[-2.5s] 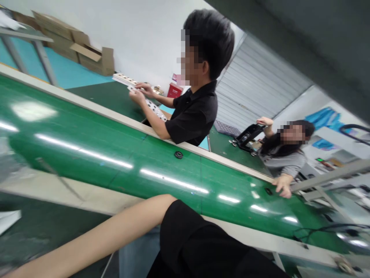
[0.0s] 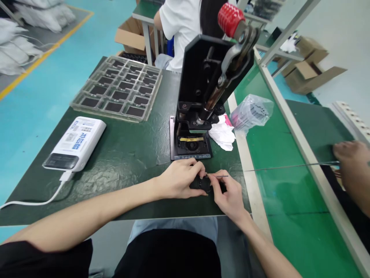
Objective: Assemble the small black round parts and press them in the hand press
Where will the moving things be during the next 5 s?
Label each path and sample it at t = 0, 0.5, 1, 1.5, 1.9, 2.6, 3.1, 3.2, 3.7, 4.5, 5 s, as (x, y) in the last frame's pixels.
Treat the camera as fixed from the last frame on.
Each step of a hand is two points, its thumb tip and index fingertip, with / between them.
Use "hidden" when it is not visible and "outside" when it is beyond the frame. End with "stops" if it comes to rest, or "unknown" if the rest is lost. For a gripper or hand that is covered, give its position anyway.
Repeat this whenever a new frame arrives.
small black round part: (202, 183) (201, 184) (202, 182) (202, 183) (202, 184) (202, 182) (201, 183) (202, 183) (202, 183) (200, 176) (201, 176)
thin pin-like hand tool: (219, 176) (214, 175) (216, 175) (218, 175) (216, 177) (236, 167) (220, 170) (215, 172) (212, 174) (208, 168) (228, 156)
right hand: (233, 176)/(231, 180) (230, 176)/(228, 182) (248, 172)/(242, 163) (232, 174)/(228, 176) (230, 176)/(227, 178) (252, 166)/(244, 166) (244, 175)/(239, 165) (241, 176)/(233, 167) (236, 177)/(246, 160) (230, 174)/(230, 181) (248, 162)/(241, 162)

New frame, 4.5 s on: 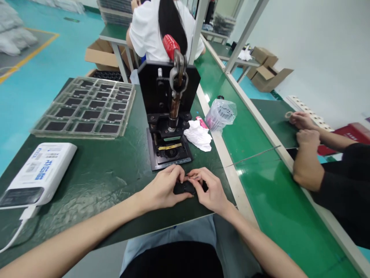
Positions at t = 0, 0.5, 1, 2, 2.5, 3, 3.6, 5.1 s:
small black round part: (185, 188) (185, 187) (169, 155) hidden hidden hidden (168, 152) (279, 132)
thin pin-like hand tool: (192, 178) (209, 162) (209, 168) (209, 120) hidden hidden hidden hidden
red-handled press lever: (175, 59) (175, 59) (175, 59) (175, 59) (173, 46) (188, 34) (169, 12) (173, 58)
left hand: (212, 194)/(201, 184) (213, 195)/(201, 185) (195, 157)/(184, 155) (193, 156)/(178, 150) unknown
right hand: (214, 179)/(215, 186) (227, 164)/(223, 166) (230, 164)/(221, 168) (251, 122)/(232, 124) (172, 32)/(200, 57) (183, 56)/(181, 40) (196, 26)/(204, 32) (302, 141)/(304, 147)

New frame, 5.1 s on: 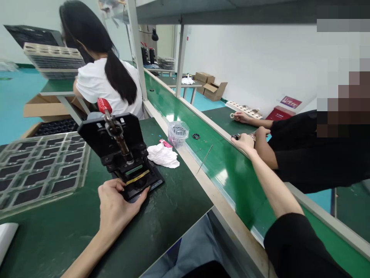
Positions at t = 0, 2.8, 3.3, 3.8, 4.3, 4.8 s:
small black round part: hidden hidden (185, 191) (174, 208) (177, 231) (184, 233)
thin pin-like hand tool: hidden hidden hidden hidden (167, 191) (150, 192)
left hand: (167, 186)/(144, 192) (190, 208)/(191, 199) (228, 189)/(226, 177) (195, 219)/(199, 202) (206, 226)/(198, 203) (204, 226)/(201, 205)

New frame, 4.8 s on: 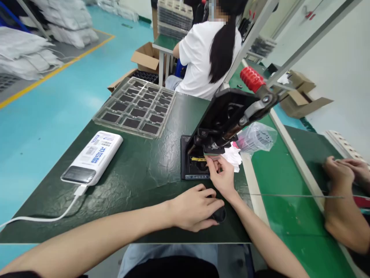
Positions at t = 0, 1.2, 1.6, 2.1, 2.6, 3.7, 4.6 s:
small black round part: (217, 213) (233, 203) (233, 204) (231, 205) (229, 207) (225, 207) (223, 207)
thin pin-like hand tool: (206, 160) (244, 168) (236, 196) (234, 201) (235, 198) (233, 201) (232, 204)
left hand: (239, 225)/(244, 204) (235, 214)/(245, 202) (236, 215)/(245, 200) (236, 217)/(244, 201) (240, 219)/(243, 202) stops
right hand: (229, 158)/(228, 164) (260, 177)/(255, 183) (254, 201)/(254, 210) (250, 206)/(249, 212) (258, 200)/(257, 209) (258, 203)/(254, 207) (252, 207)/(249, 211)

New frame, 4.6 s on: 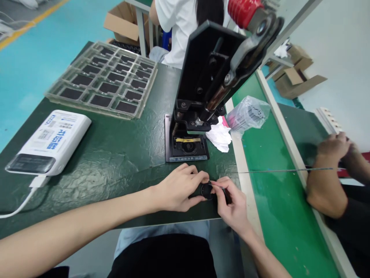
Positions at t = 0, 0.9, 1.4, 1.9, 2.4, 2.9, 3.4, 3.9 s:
small black round part: (203, 190) (212, 180) (191, 136) (188, 137) (182, 139) (178, 139) stops
thin pin-like hand tool: (218, 185) (249, 192) (249, 189) (247, 185) (259, 175) hidden hidden hidden
red-handled press lever: (254, 19) (254, 19) (254, 19) (254, 19) (254, 19) (206, 16) (205, 83) outside
left hand: (225, 199)/(228, 182) (221, 185)/(228, 169) (206, 146)/(203, 136) (206, 149)/(202, 135) (210, 154)/(204, 151) (214, 174)/(211, 173) (212, 172)/(209, 172) (211, 169)/(208, 170)
right hand: (238, 187)/(234, 190) (271, 197)/(266, 195) (265, 196)/(264, 187) (263, 194)/(264, 185) (288, 184)/(290, 173) outside (243, 126)/(240, 129) outside

